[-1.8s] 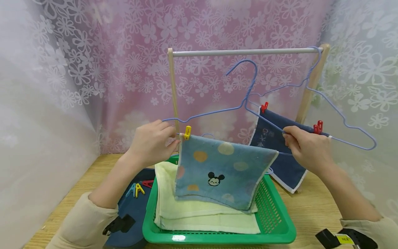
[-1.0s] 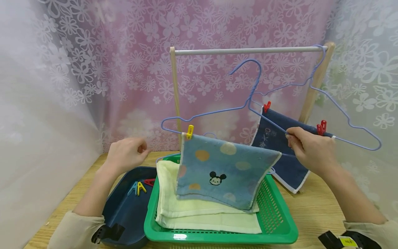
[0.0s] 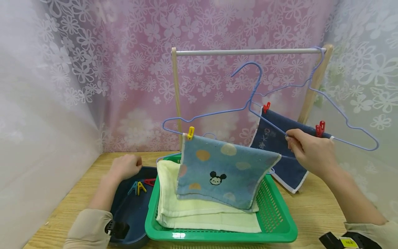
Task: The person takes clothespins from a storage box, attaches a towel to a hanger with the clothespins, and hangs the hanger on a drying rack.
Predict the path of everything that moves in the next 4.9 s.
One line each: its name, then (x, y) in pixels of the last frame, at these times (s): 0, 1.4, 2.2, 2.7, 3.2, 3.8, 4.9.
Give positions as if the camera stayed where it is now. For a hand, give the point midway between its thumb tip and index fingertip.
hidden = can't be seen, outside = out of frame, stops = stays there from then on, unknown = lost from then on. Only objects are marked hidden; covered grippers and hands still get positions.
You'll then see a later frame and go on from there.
blue wire hanger: (248, 107) (245, 111) (245, 111) (244, 111) (244, 111) stops
yellow clothespin: (190, 133) (189, 139) (190, 139) (189, 140) stops
left hand: (146, 166) (158, 183) (157, 183) (161, 173) (156, 164) (148, 156) (145, 157)

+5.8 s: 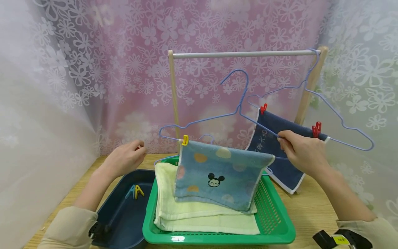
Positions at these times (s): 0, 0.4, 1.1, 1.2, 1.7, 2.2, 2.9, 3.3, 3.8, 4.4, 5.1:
blue polka-dot Mickey towel: (219, 175) (219, 174) (219, 173) (219, 173) (219, 173) (219, 174) (220, 178) (224, 182) stops
red clothespin: hidden (144, 146) (153, 146) (155, 146) (174, 147) (198, 145) hidden hidden hidden hidden hidden
left hand: (150, 153) (153, 153) (159, 154) (161, 155) (177, 155) (201, 154) (234, 152) (245, 154) (262, 150) (270, 150) (271, 151)

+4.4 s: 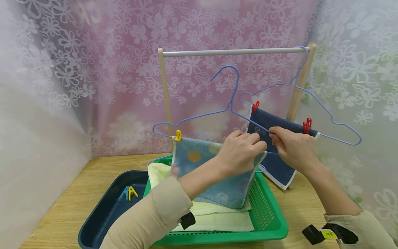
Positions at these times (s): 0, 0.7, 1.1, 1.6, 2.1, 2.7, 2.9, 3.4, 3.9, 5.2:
blue polka-dot Mickey towel: (219, 183) (219, 184) (218, 183) (220, 182) (225, 172) (240, 162) (246, 160) (250, 158) (252, 158) (260, 145)
blue wire hanger: (229, 109) (228, 110) (227, 109) (231, 103) (241, 97) (266, 85) (272, 83) (278, 80) (279, 82) (294, 76)
yellow clothespin: (178, 136) (177, 137) (178, 133) (179, 130) (187, 124) (206, 112) (210, 109) (217, 105) (222, 104) (241, 94)
red clothespin: hidden hidden hidden hidden (268, 139) (291, 134) (298, 132) (302, 129) (303, 128) (310, 122)
left hand: (262, 148) (263, 148) (262, 149) (263, 146) (241, 142) (199, 133) (186, 132) (176, 130) stops
right hand: (274, 135) (273, 134) (272, 133) (277, 132) (288, 124) (316, 118) (322, 117) (329, 116) (327, 116) (339, 111)

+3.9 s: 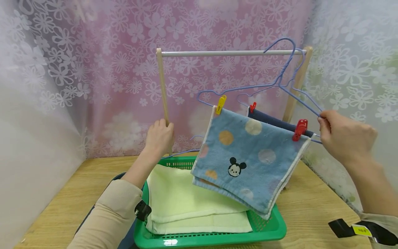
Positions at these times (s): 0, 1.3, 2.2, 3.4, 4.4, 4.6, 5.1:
blue polka-dot Mickey towel: (250, 158) (258, 146) (263, 139) (268, 135) (259, 140) stops
blue wire hanger: (277, 84) (292, 78) (292, 74) (287, 74) (268, 84) stops
yellow clothespin: (221, 105) (239, 95) (242, 91) (242, 92) (231, 102) (232, 102) (235, 100)
red clothespin: (300, 129) (307, 123) (306, 118) (301, 116) (284, 121) (284, 123) (283, 124)
right hand: (324, 117) (335, 113) (335, 111) (332, 111) (312, 118) (310, 119) (306, 122)

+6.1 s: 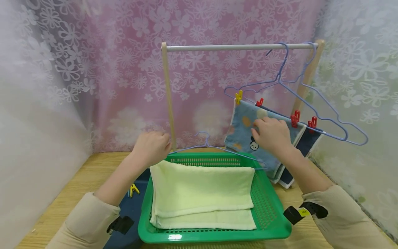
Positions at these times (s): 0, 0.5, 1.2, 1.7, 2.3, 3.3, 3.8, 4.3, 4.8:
pale yellow towel: (203, 196) (203, 196) (203, 196) (203, 196) (203, 196) (203, 196) (203, 191) (211, 174) (219, 175)
blue wire hanger: (207, 145) (207, 145) (207, 145) (206, 144) (206, 137) (208, 135) (211, 133) (230, 115) (229, 114)
left hand: (172, 146) (158, 181) (158, 198) (157, 200) (156, 200) (157, 200) (156, 201) (156, 201) (154, 193)
right hand: (257, 129) (235, 136) (226, 148) (234, 150) (234, 148) (244, 152) (251, 152) (265, 145) (268, 142)

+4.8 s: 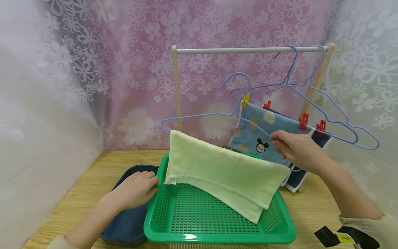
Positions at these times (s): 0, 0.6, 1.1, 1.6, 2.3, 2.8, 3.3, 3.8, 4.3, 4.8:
pale yellow towel: (225, 174) (227, 171) (228, 173) (229, 174) (230, 176) (231, 177) stops
yellow clothespin: hidden (141, 186) (141, 186) (141, 186) (141, 186) (141, 186) (143, 188) (144, 186) (145, 179) (145, 173)
left hand: (161, 190) (152, 175) (148, 169) (148, 168) (149, 176) (154, 184) (152, 187) (151, 184) (151, 180) (149, 171)

